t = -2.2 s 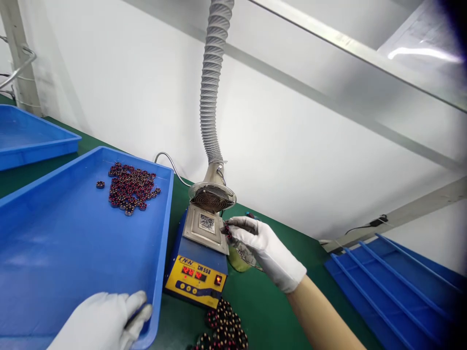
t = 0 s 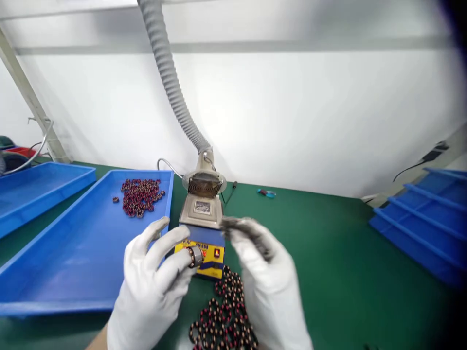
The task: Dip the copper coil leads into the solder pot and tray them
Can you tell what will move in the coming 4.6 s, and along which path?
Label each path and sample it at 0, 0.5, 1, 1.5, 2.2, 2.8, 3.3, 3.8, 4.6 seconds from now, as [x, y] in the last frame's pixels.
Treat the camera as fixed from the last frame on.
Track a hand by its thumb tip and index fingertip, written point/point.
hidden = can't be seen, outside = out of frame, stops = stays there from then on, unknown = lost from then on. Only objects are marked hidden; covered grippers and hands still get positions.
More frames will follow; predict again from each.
copper-wound ring coil: [195, 257] [193, 254] [191, 260] [190, 262] [188, 251] hidden hidden [185, 261] [181, 262]
left hand: [181, 261]/[191, 257] [193, 260]/[192, 234] [186, 265]/[192, 250] [182, 262]/[188, 252] [172, 251]/[184, 251] [182, 259]/[189, 252] [175, 256]/[179, 255] [173, 259]/[177, 259] [158, 260]/[161, 263]
right hand: [231, 236]/[230, 225] [205, 246]/[200, 240] [230, 244]/[228, 243] [202, 252]/[205, 253] [187, 253]/[192, 239] [192, 247]/[188, 242] [187, 253]/[187, 243] [196, 254]/[186, 240] [188, 256]/[192, 246]

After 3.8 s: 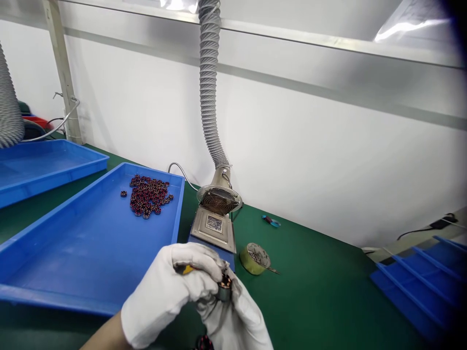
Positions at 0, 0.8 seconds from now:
left hand: [214, 283]/[224, 286] [201, 282]/[212, 289]
right hand: [234, 282]/[217, 261] [223, 281]/[224, 270]

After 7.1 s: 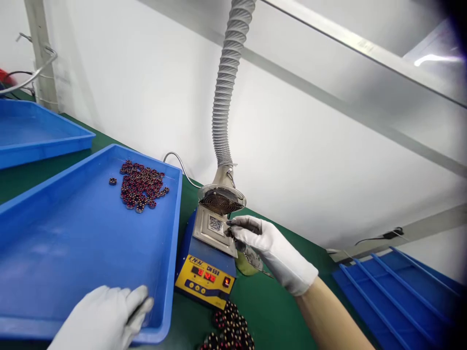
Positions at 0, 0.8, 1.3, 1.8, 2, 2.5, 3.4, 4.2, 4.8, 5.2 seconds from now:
copper-wound ring coil: hidden hidden hidden [207, 337] [271, 302] [253, 300] [259, 309] [244, 308] [244, 298] [255, 294]
left hand: [139, 305]/[144, 299] [143, 301]/[138, 307] outside [195, 344]/[205, 339] [251, 303]/[267, 300] [251, 307]/[257, 280] [246, 300]/[260, 291] [243, 289]/[245, 293] [234, 299]/[254, 294] [233, 298]/[249, 273]
right hand: [230, 229]/[228, 225] [152, 227]/[150, 210] unknown

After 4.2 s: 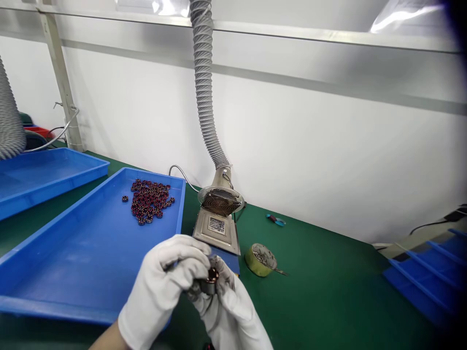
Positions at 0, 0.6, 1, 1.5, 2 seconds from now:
copper-wound ring coil: [209, 281] [213, 274] [220, 270] [206, 281] [213, 284]
left hand: [197, 259]/[204, 265] [202, 274]/[212, 266] [200, 272]/[208, 251] [193, 257]/[196, 261] [196, 272]/[197, 270]
right hand: [213, 266]/[210, 261] [211, 274]/[211, 260] [231, 270]/[222, 259] [220, 281]/[209, 262] [224, 286]/[210, 262]

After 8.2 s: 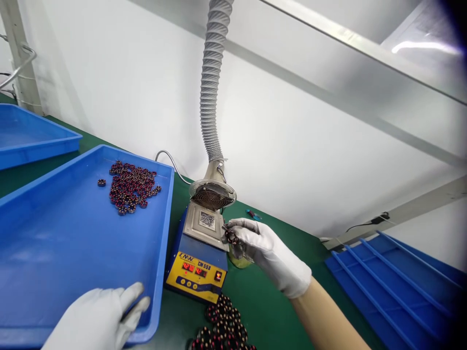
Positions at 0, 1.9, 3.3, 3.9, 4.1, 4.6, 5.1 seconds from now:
red-wound ring coil: hidden hidden [257, 315] [237, 293] [231, 294] [237, 284] [238, 287]
left hand: [136, 303]/[139, 294] outside [251, 312]/[260, 305] [241, 302]/[254, 292] [221, 275]/[229, 282] [202, 263]/[207, 259] [220, 302]/[228, 245]
right hand: [233, 229]/[226, 227] [367, 338]/[381, 331] [290, 288]/[294, 294] [234, 287]/[229, 263] [229, 290]/[227, 267] [228, 292]/[242, 270] [243, 289]/[235, 267]

